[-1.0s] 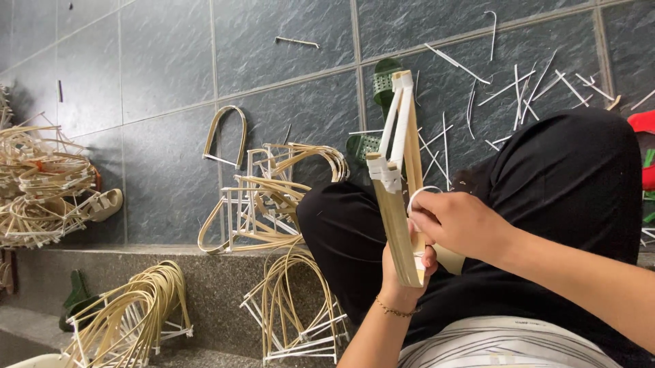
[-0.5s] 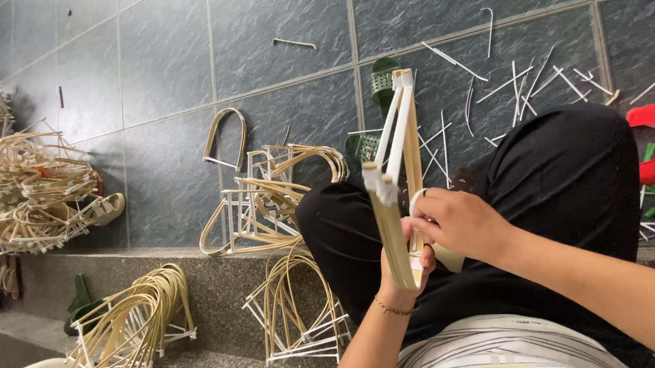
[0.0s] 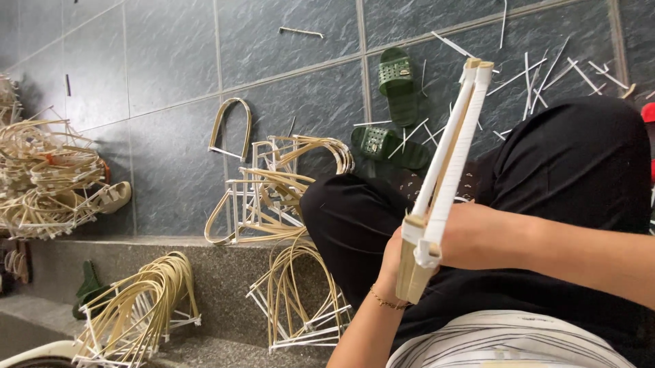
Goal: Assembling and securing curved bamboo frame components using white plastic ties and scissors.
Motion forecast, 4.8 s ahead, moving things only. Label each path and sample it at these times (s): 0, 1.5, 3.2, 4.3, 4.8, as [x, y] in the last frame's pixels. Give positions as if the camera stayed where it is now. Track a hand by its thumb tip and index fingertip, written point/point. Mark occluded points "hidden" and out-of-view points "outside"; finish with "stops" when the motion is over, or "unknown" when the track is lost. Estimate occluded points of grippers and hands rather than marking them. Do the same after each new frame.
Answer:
curved bamboo frame with white crossbars: [438, 184] [383, 209] [259, 206] hidden hidden
left hand: [417, 220]/[433, 219] [458, 190]/[465, 187] [281, 220]/[293, 233] unknown
right hand: [434, 250]/[431, 247] [629, 348]/[646, 310] unknown

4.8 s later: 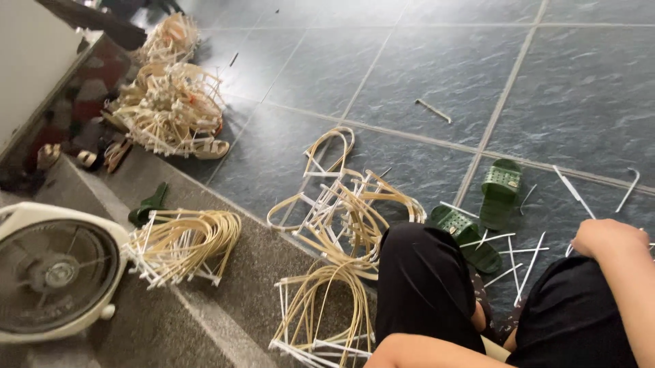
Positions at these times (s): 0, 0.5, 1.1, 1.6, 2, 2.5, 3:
right hand: [583, 244]/[592, 239] [588, 249]/[584, 245] [568, 258]/[574, 255] [548, 253]/[551, 250] [518, 315]/[496, 304] [527, 310]/[496, 318] [507, 311]/[484, 312]

